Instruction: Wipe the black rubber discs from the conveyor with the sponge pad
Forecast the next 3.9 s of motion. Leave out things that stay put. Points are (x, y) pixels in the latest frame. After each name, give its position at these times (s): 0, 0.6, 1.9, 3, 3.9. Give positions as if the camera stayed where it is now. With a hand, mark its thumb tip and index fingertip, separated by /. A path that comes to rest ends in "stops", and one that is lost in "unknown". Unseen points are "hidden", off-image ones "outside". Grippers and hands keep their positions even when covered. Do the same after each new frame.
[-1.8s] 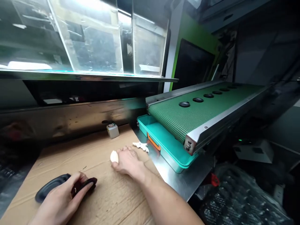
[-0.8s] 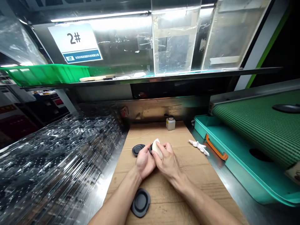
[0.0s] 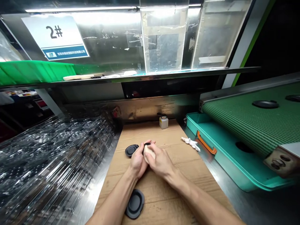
white half-round sponge pad: (149, 153) (154, 148) (145, 154) (164, 141) (163, 143)
black rubber disc: (146, 148) (149, 149) (148, 148) (148, 150) (129, 151)
left hand: (145, 143)/(151, 140) (147, 143)/(152, 141) (146, 142)/(152, 140) (144, 143)/(150, 143) (132, 146)/(129, 145)
right hand: (149, 151)/(148, 146) (154, 148)/(153, 147) (150, 149)/(152, 146) (166, 139)/(168, 139) (165, 141)/(168, 143)

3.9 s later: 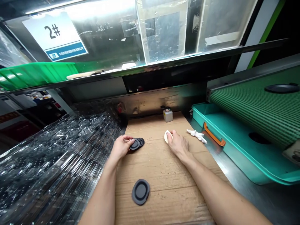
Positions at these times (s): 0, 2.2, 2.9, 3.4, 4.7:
white half-round sponge pad: (167, 136) (171, 141) stops
black rubber disc: (134, 144) outside outside outside outside
small stack of black rubber discs: (139, 142) outside outside outside outside
left hand: (136, 140)/(133, 139) (184, 222)/outside outside (180, 224)/outside (176, 221)/(182, 223)

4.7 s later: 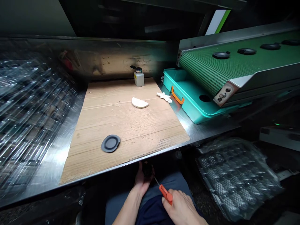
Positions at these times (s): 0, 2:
black rubber disc: (147, 169) outside
small stack of black rubber discs: (147, 169) outside
left hand: (143, 161)/(147, 162) outside
right hand: (166, 197)/(169, 203) (154, 129)/(156, 128)

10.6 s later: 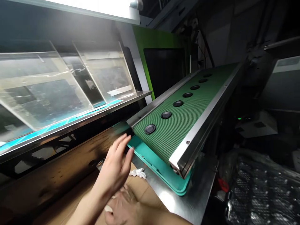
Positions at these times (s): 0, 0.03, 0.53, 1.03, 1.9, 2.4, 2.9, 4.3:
white half-round sponge pad: (109, 208) (110, 205) (111, 207) outside outside outside outside (97, 220)
black rubber disc: (150, 129) (150, 129) (112, 170) outside outside outside outside outside
left hand: (133, 154)/(131, 138) (138, 141)/(135, 128) (115, 169)/(110, 161) outside outside outside outside outside
right hand: (107, 218)/(110, 207) (107, 218)/(110, 207) (112, 217)/(111, 208) outside outside unknown

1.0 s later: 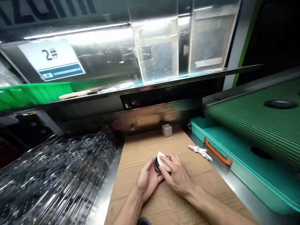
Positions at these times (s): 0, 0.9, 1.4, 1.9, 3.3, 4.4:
white half-round sponge pad: (163, 161) (156, 170) (153, 164) (150, 158) (169, 154) (161, 163)
black rubber disc: (157, 164) (156, 163) (160, 171) (143, 171) (157, 164) (157, 167)
left hand: (155, 159)/(160, 156) (151, 159)/(155, 158) (161, 162)/(165, 164) (150, 160)/(160, 162) (153, 158)/(158, 157) (157, 158)/(160, 158)
right hand: (163, 168)/(159, 157) (158, 178)/(152, 170) unknown

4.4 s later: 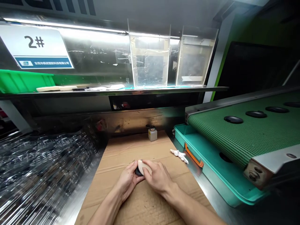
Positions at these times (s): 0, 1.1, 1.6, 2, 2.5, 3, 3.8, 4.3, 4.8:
white half-round sponge pad: (143, 167) (146, 161) (140, 170) (155, 157) (154, 158) (154, 159) (154, 159) (154, 162) (154, 162)
black rubber disc: (139, 171) (139, 170) (139, 169) (139, 168) (142, 168) (143, 166) (132, 171) (134, 181) outside
left hand: (140, 162)/(142, 162) (138, 163)/(142, 163) (139, 162)/(142, 164) (135, 162)/(139, 163) (144, 173)/(140, 161) (145, 177)/(129, 152) (135, 169)/(133, 155) (140, 184)/(137, 173) outside
right hand: (146, 169)/(142, 161) (146, 168)/(144, 156) (142, 170)/(142, 159) (155, 158)/(155, 152) (155, 160)/(155, 154) (153, 160)/(153, 154) (154, 161)/(154, 153) (153, 164)/(154, 157) (154, 163)/(154, 156)

